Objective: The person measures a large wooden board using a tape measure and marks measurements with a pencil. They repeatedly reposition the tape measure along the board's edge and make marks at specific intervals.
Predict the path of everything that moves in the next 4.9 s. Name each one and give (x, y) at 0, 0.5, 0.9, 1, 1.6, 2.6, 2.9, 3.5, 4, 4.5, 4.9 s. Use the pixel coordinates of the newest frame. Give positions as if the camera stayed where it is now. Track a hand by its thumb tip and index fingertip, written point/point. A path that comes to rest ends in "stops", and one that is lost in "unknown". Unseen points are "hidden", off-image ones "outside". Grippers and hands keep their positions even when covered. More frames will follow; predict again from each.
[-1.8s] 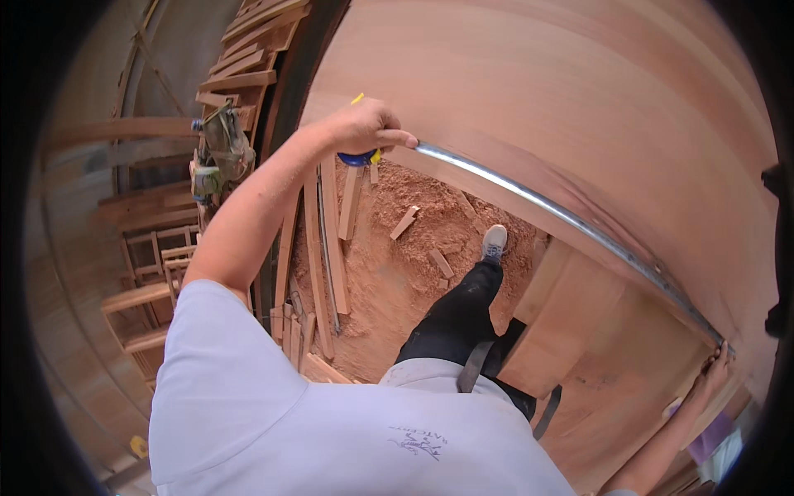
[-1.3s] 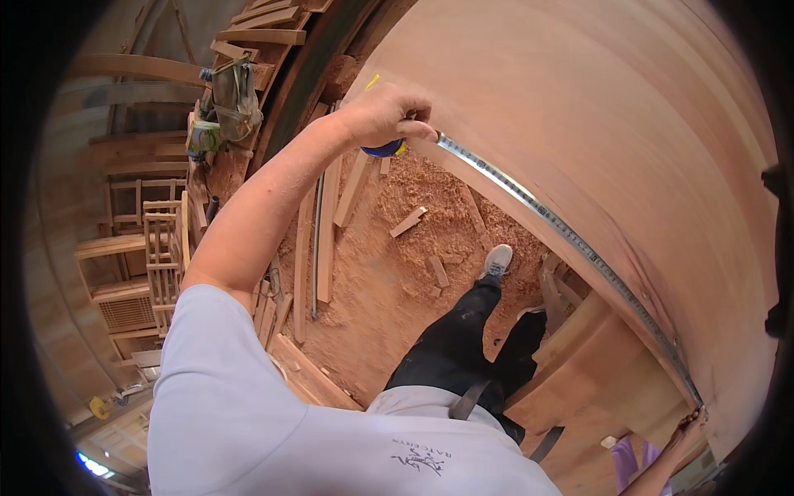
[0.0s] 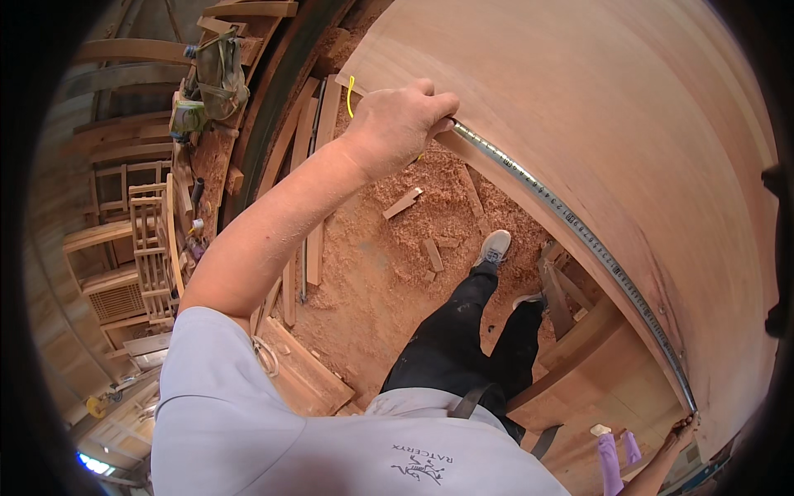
blue tape measure with steel blade: (579, 226) (582, 228) (583, 237) (584, 238) (583, 243) (608, 275) (642, 316) (646, 328) (645, 328) (641, 324) (625, 298)
left hand: (444, 123)/(443, 111) (441, 122)/(445, 114) (449, 126)/(445, 118) (450, 126)/(445, 118) (451, 126)/(444, 118) (424, 110)/(421, 111) (412, 101)/(406, 100) (370, 81)/(372, 84) (368, 80)/(370, 82) (388, 92)/(385, 97) (421, 110)/(415, 107)
right hand: (699, 411)/(693, 416) (698, 411)/(693, 415) (698, 411)/(693, 416) (697, 412)/(693, 417) (696, 408)/(693, 412) (691, 402)/(687, 404) (690, 404)/(684, 406) (692, 402)/(683, 405) (692, 403)/(683, 405) (689, 396)/(683, 392) (687, 401)/(682, 400)

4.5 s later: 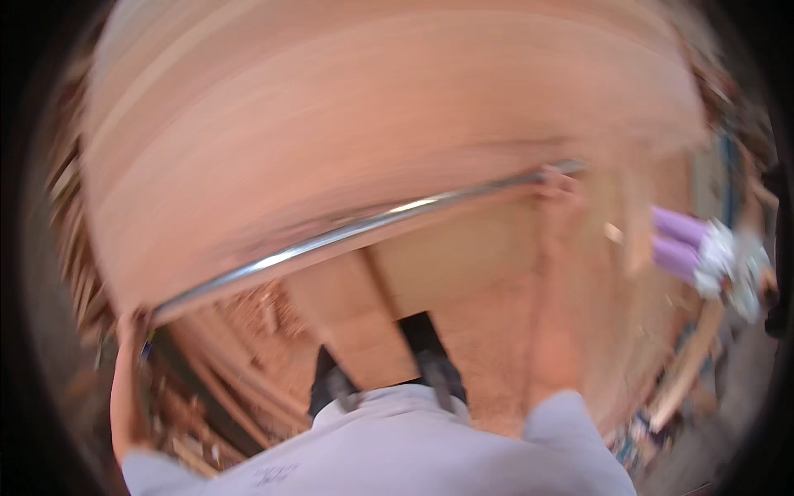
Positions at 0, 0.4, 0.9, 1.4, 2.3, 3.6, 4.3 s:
blue tape measure with steel blade: (347, 232) (289, 250) (283, 248) (280, 248) (281, 249) (327, 236) (328, 247)
right hand: (553, 171)/(547, 176) (573, 170)/(571, 175) (577, 168)/(576, 174) (579, 167)/(578, 174) (577, 165)/(575, 172) (559, 170)/(556, 180) (574, 175)/(567, 187)

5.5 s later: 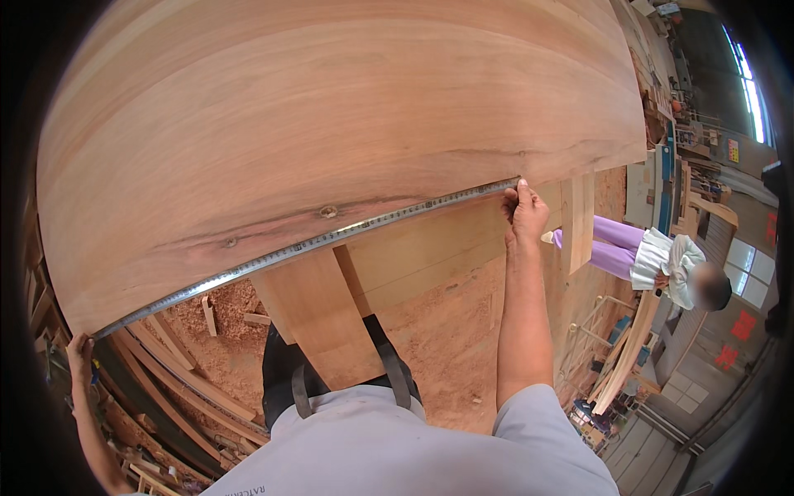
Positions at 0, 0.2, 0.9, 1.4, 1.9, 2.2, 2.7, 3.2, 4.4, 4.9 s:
blue tape measure with steel blade: (295, 249) (301, 245) (346, 230) (359, 225) (356, 230) (356, 231) (356, 231) (355, 231) (352, 226) (344, 235)
right hand: (522, 178)/(516, 185) (519, 178)/(514, 187) (505, 181)/(501, 192) (500, 183)/(497, 196) (498, 184)/(499, 195) (498, 184)/(499, 194) (499, 183)/(498, 195) (498, 183)/(498, 196) (495, 183)/(496, 194) (492, 183)/(491, 195)

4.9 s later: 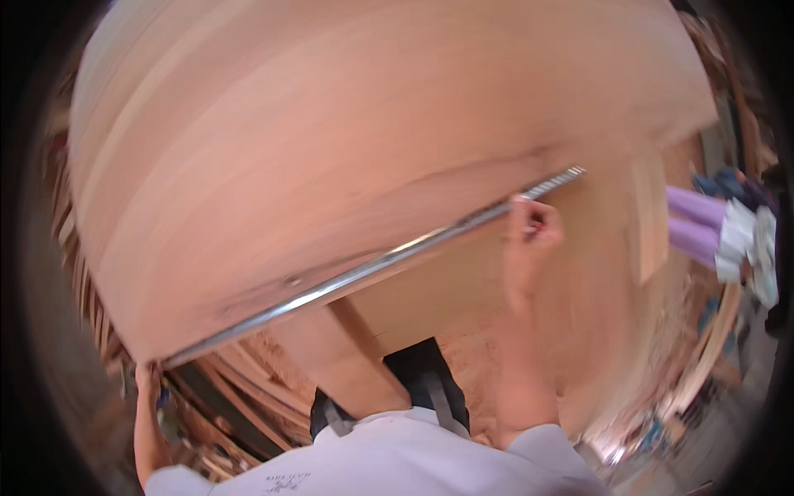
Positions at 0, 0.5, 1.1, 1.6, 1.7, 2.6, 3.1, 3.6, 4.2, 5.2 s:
blue tape measure with steel blade: (360, 272) (261, 303) (252, 277) (254, 280) (258, 286) (330, 224) (306, 254) (289, 268) (265, 282) (240, 299)
red pencil: (533, 228) hidden hidden hidden hidden (468, 296) (461, 249) (421, 270) (365, 299) (273, 343)
left hand: (155, 364)/(156, 366) (165, 349)/(164, 353) (161, 342)/(161, 347) (162, 342)/(164, 345) (164, 338)/(165, 339) (158, 332)/(154, 339) (158, 331)/(158, 338) (160, 335)/(159, 338) (163, 334)/(160, 335) (167, 329)/(164, 328)
right hand: (517, 197)/(520, 211) (569, 162)/(567, 169) (586, 148)/(586, 159) (589, 155)/(585, 169) (584, 162)/(579, 169) (450, 283)/(462, 267) (452, 256)/(454, 216) (410, 274)/(403, 240) (357, 302)/(344, 276) (277, 346)/(252, 335)

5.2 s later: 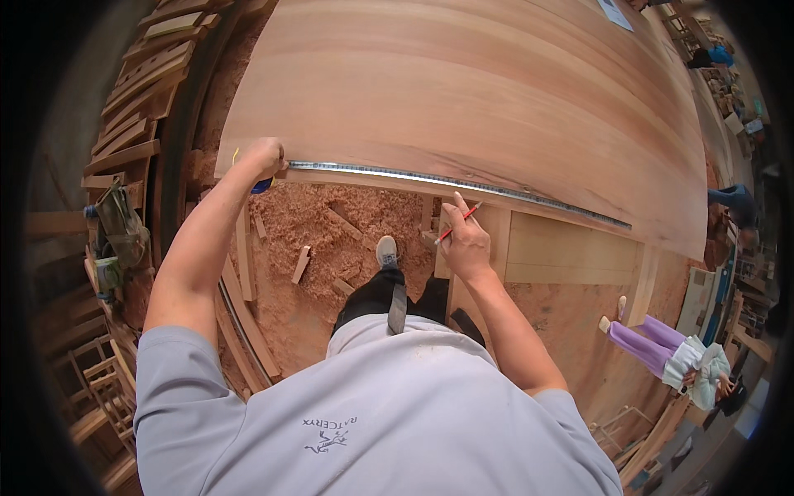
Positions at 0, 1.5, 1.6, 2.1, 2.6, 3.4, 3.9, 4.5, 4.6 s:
blue tape measure with steel blade: (447, 181) (420, 177) (417, 177) (400, 174) (395, 174) (390, 172) (400, 171) (337, 167) (336, 167)
red pencil: (459, 222) (335, 193) (334, 193) (349, 172) (350, 152) (349, 152) (366, 155) stops
right hand: (454, 228)/(450, 206) (338, 209)/(328, 197) (338, 208)/(327, 197) (340, 177)/(333, 168) (333, 167)/(334, 158) (334, 166)/(336, 160) (352, 167)/(352, 162) stops

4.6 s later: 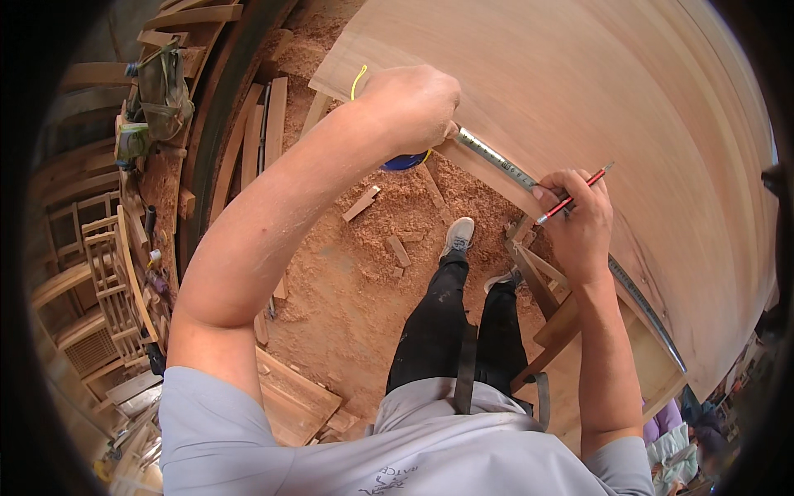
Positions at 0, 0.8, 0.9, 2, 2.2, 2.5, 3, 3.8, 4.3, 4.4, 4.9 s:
blue tape measure with steel blade: (527, 182) (529, 183) (529, 183) (563, 211) (563, 210) (563, 211) (571, 221) (665, 263) (686, 257) (684, 255) (647, 251)
red pencil: (574, 193) (575, 196) (574, 196) (497, 203) (497, 205) (497, 205) (558, 314) (596, 408) (618, 354) stops
left hand: (450, 129)/(432, 123) (453, 132)/(437, 128) (452, 133)/(439, 125) (452, 136)/(443, 125) (450, 138)/(441, 127) (450, 136)/(439, 124) (440, 128)/(431, 124) (570, 204)/(546, 202) (632, 256)/(615, 256) (634, 259)/(617, 259) (642, 262)/(625, 258)
right hand: (544, 191)/(552, 188) (546, 194)/(553, 190) (548, 194)/(553, 189) (492, 210)/(473, 189) (498, 218)/(472, 191) (499, 217)/(478, 199) (474, 223)/(472, 195) (610, 393)/(605, 377) (619, 347)/(622, 343) stops

